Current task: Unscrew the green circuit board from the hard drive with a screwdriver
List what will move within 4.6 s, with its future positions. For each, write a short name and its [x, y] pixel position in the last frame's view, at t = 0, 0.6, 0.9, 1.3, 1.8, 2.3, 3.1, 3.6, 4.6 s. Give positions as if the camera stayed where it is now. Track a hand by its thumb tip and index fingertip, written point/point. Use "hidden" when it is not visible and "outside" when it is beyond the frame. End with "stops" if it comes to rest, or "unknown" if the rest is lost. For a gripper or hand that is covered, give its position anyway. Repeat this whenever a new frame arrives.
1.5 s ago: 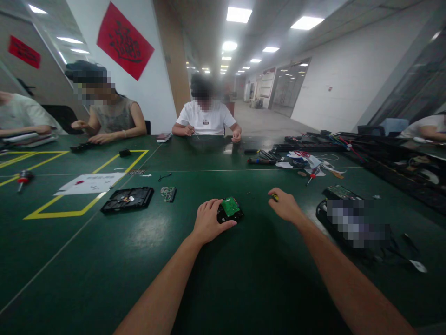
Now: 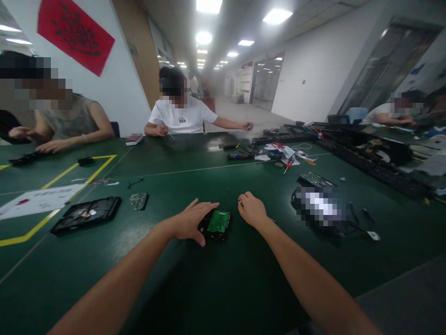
yellow and black screwdriver: [242, 204] [243, 200] [243, 200] [246, 208] [251, 221] [255, 219] [228, 215] [227, 216] [236, 193]
left hand: [205, 241]/[220, 204] [226, 242]/[218, 207] [219, 231]/[211, 206] [219, 235]/[205, 210] [219, 237]/[208, 210] [219, 247]/[212, 208] [218, 245]/[222, 222] stops
right hand: [240, 202]/[238, 201] [241, 201]/[241, 200] [241, 200]/[241, 201] [239, 200]/[238, 201] [233, 204]/[235, 204] [235, 204]/[237, 206] [222, 216]/[220, 218] [221, 216]/[221, 217] [235, 195]/[235, 181]

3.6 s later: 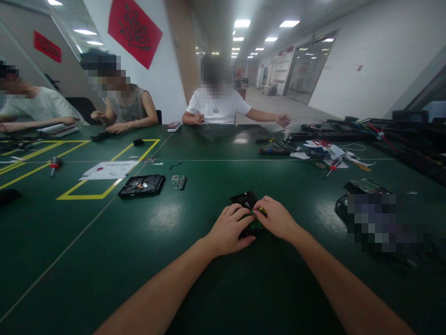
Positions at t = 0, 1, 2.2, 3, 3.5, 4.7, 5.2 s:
yellow and black screwdriver: [262, 211] [277, 190] [269, 192] [270, 191] [261, 191] [256, 183] [257, 185]
left hand: [253, 238]/[259, 218] [253, 236]/[257, 218] [253, 234]/[256, 217] [252, 234]/[257, 217] [252, 233]/[256, 217] [249, 222]/[252, 208] [249, 222]/[252, 207]
right hand: [256, 210]/[254, 211] [276, 192]/[277, 177] [267, 197]/[274, 178] [268, 197]/[273, 178] [259, 193]/[257, 179] [255, 180]/[251, 176] [262, 181]/[252, 178]

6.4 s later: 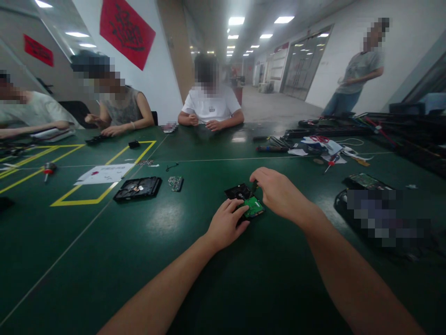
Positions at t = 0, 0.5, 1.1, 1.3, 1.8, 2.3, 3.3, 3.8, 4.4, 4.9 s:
right hand: [265, 185]/[251, 184] [259, 183]/[250, 184] [251, 178]/[252, 174] [250, 178]/[249, 177] [246, 178]/[244, 175] [247, 177]/[249, 175] [252, 176]/[247, 174] [252, 176]/[247, 174] [251, 176]/[256, 175] [252, 175]/[250, 171]

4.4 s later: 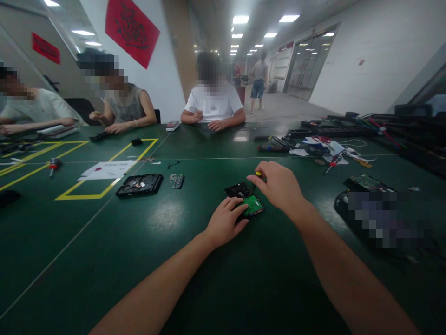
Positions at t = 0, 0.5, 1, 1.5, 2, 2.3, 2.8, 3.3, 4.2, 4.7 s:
right hand: [251, 174]/[256, 174] [252, 174]/[250, 170] [247, 173]/[247, 175] [253, 176]/[247, 172] [248, 178]/[248, 176] [252, 176]/[246, 171] [252, 177]/[247, 174] stops

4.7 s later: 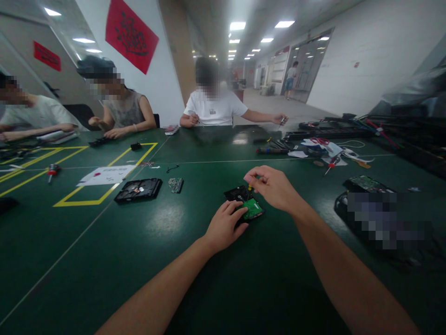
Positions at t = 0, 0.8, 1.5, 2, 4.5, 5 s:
left hand: [247, 224]/[250, 208] [246, 224]/[250, 208] [247, 224]/[249, 206] [253, 224]/[251, 201] outside [258, 220]/[247, 197]
right hand: [247, 177]/[246, 180] [251, 175]/[249, 173] [250, 178]/[247, 176] [254, 176]/[247, 174] [251, 173]/[251, 172] [249, 173]/[253, 174]

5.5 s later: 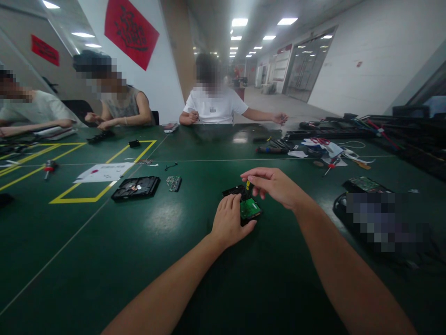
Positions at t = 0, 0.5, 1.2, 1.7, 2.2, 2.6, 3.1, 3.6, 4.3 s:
left hand: [254, 221]/[244, 195] [251, 222]/[245, 199] [250, 222]/[249, 206] stops
right hand: [247, 178]/[241, 178] [246, 177]/[247, 176] [250, 174]/[249, 172] [247, 177]/[249, 176] [245, 176]/[249, 178] [250, 175]/[250, 175] stops

